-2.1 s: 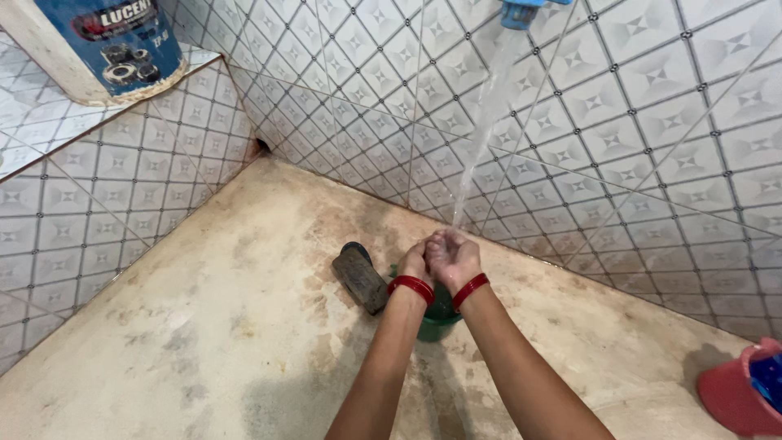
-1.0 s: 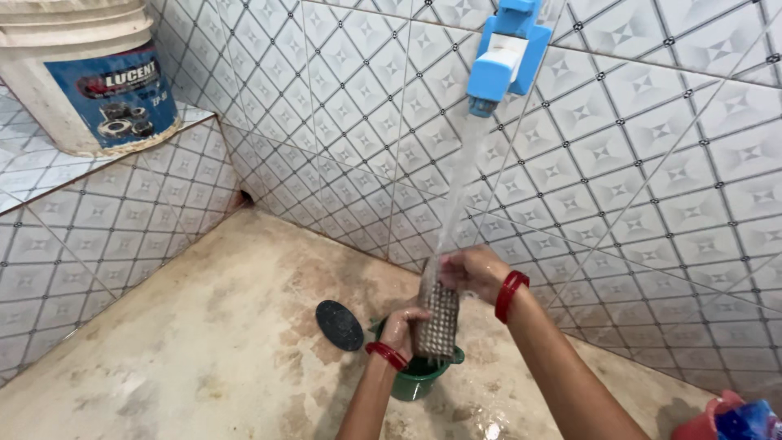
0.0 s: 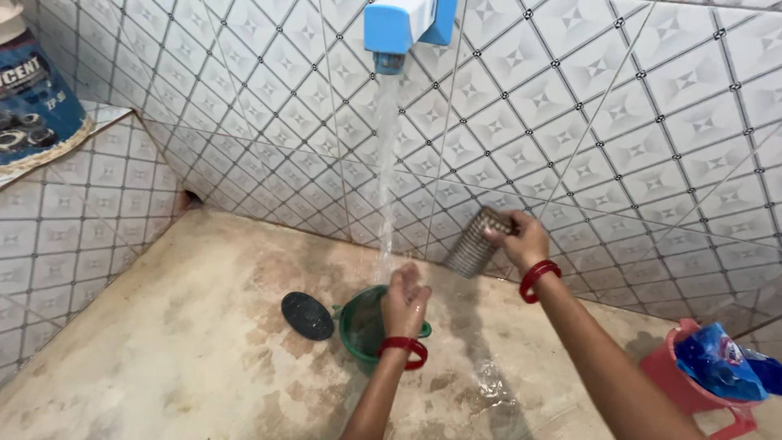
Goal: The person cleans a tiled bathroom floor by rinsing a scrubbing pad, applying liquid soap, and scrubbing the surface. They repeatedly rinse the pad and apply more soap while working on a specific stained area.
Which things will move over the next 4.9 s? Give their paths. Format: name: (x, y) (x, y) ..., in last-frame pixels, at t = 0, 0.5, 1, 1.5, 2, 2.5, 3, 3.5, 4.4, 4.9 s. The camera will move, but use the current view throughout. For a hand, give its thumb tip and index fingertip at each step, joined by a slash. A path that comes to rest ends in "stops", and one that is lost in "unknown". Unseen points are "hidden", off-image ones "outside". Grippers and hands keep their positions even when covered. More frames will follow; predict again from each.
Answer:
rectangular brown scrub brush: (477, 242) (509, 279) stops
oval dark scrub brush: (307, 315) (307, 315) (301, 314) (337, 269) (398, 278) (454, 262) (455, 270) (439, 294) stops
left hand: (426, 288)/(413, 267) (420, 317)/(412, 290) (330, 340)/(328, 315) (340, 258)/(329, 251) (392, 266)/(382, 254) (403, 331)/(387, 321) (383, 344)/(374, 312) (368, 230)/(372, 224) (363, 192)/(368, 192) (415, 372)/(395, 344)
right hand: (484, 232)/(497, 216) (513, 273)/(557, 256) (378, 290)/(370, 291) (392, 251)/(390, 251) (422, 252)/(424, 235) (463, 260)/(474, 253) (470, 263)/(483, 243) (366, 225)/(368, 228) outside (400, 226)/(415, 188)

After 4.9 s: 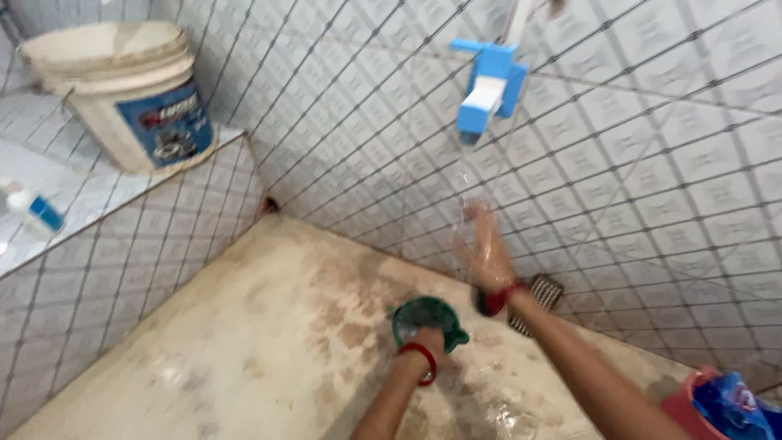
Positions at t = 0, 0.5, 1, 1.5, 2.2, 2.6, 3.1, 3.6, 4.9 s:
green plastic mug: (425, 325) (446, 358) (486, 408) outside outside outside outside (256, 271) (426, 326)
left hand: (451, 366)/(434, 343) (401, 369)/(398, 347) outside outside outside outside (239, 388)/(255, 384) (60, 334)/(81, 324) (385, 262)/(398, 263)
right hand: (456, 240)/(470, 212) (473, 373)/(469, 366) (512, 409)/(517, 417) outside outside outside (333, 438)/(329, 433) (229, 240)/(231, 236) (486, 182)/(489, 155)

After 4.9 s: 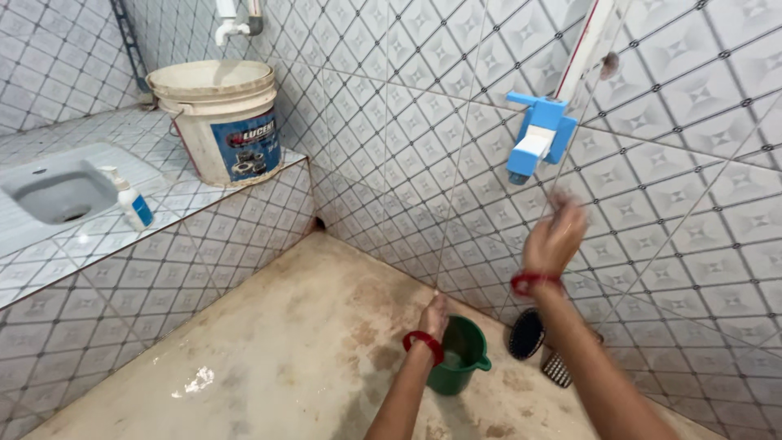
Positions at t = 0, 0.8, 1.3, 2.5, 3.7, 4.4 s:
left hand: (437, 289)/(448, 293) (477, 246)/(494, 249) (454, 284)/(466, 291) (461, 307)/(471, 306) (405, 301)/(414, 302) (184, 206)/(163, 201)
right hand: (549, 223)/(555, 198) (538, 86)/(527, 105) (582, 184)/(566, 167) (494, 308)/(487, 304) (417, 303)/(409, 295) (308, 385)/(312, 358)

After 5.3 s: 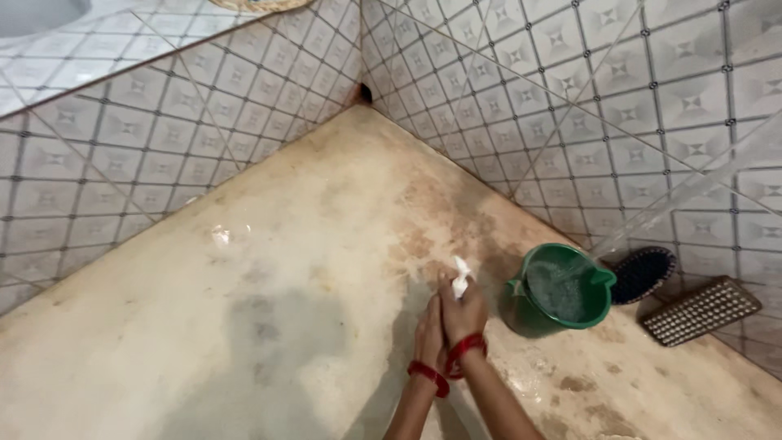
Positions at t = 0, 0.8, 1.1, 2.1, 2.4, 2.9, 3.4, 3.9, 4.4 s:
white pump bottle with blue label: (459, 291) (460, 288) (464, 243) (501, 251) (526, 260) (515, 290) (607, 203) (668, 245) (585, 252)
left hand: (459, 312)/(447, 287) (474, 330)/(479, 309) (464, 261)/(451, 252) (495, 267)/(466, 244) (509, 263)/(497, 231) (486, 263)/(508, 273) (576, 175)/(599, 187) (636, 190)/(624, 233) (574, 237)/(553, 233)
right hand: (443, 283)/(451, 281) (420, 228)/(455, 257) (442, 215)/(452, 218) (478, 224)/(475, 238) (530, 191)/(496, 213) (526, 226)/(502, 237) (643, 159)/(646, 159) (676, 141)/(654, 168) (581, 207)/(579, 194)

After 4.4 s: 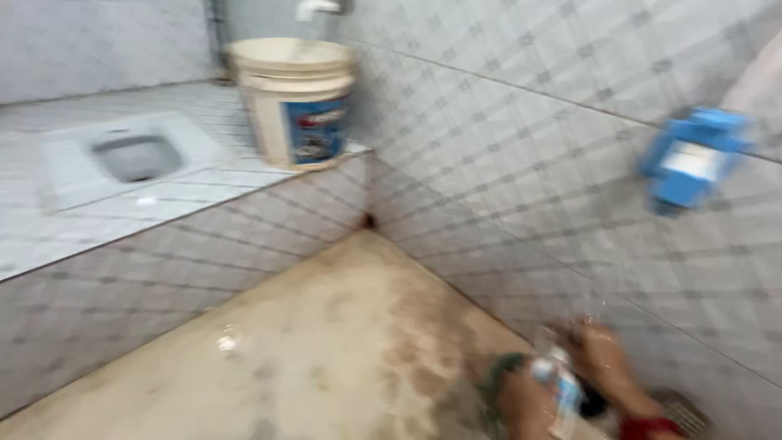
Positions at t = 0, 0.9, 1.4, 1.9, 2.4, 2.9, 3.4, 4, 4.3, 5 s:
white pump bottle with blue label: (558, 385) (571, 394) (575, 389) (568, 379) (559, 375) (576, 363) (575, 395) (563, 346) (592, 363) (573, 363)
left hand: (553, 370)/(537, 365) (574, 402)/(571, 382) (579, 402)/(575, 380) (572, 391)/(569, 371) (564, 388)/(561, 362) (563, 358)/(580, 355) (557, 350)/(564, 353) (532, 319)/(555, 320) (591, 315)/(597, 328) (582, 292)/(576, 310)
right hand: (562, 341)/(559, 329) (592, 360)/(600, 359) (601, 344)/(604, 372) (595, 346)/(599, 351) (580, 344)/(589, 346) (571, 362)/(587, 342) (577, 336)/(555, 332) (583, 362)/(570, 378) (618, 357)/(600, 373) (607, 356)/(590, 383)

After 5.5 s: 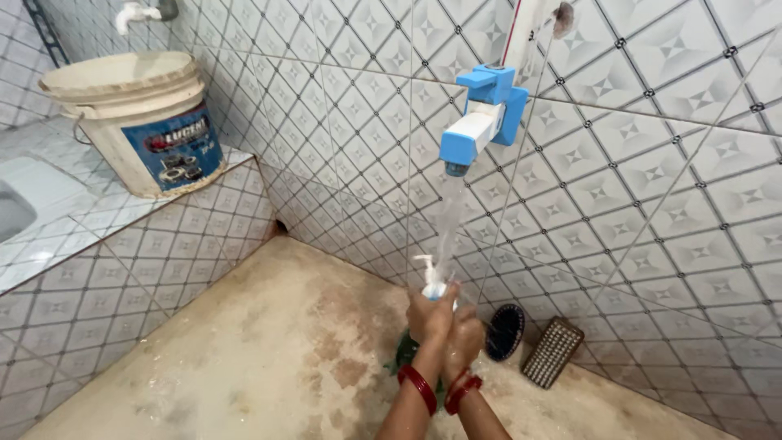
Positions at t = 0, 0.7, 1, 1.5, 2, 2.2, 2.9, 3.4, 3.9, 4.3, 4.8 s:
white pump bottle with blue label: (436, 297) (419, 291) (420, 292) (418, 288) (431, 284) (421, 284) (421, 298) (453, 284) (449, 283) (441, 273) (436, 303)
blue and white tap with lever handle: (480, 119) (480, 119) (480, 119) (480, 119) (480, 119) (480, 119) (480, 119) (473, 126) (464, 140) (471, 127) (447, 120)
left hand: (454, 291)/(430, 296) (407, 275)/(418, 267) (397, 278)/(414, 272) (401, 278)/(411, 276) (412, 273)/(422, 269) (404, 272)/(413, 269) (403, 280)/(408, 277) (431, 270)/(443, 266) (426, 263)/(436, 261) (411, 263)/(439, 270) (414, 292)/(436, 298)
right hand: (465, 307)/(441, 315) (455, 288)/(444, 282) (453, 283)/(442, 273) (442, 268)/(441, 272) (438, 290)/(450, 270) (424, 290)/(434, 270) (509, 188)/(524, 173) (451, 74)/(469, 103) (441, 90)/(460, 104) (438, 51)/(465, 80) (534, 352)/(566, 360)

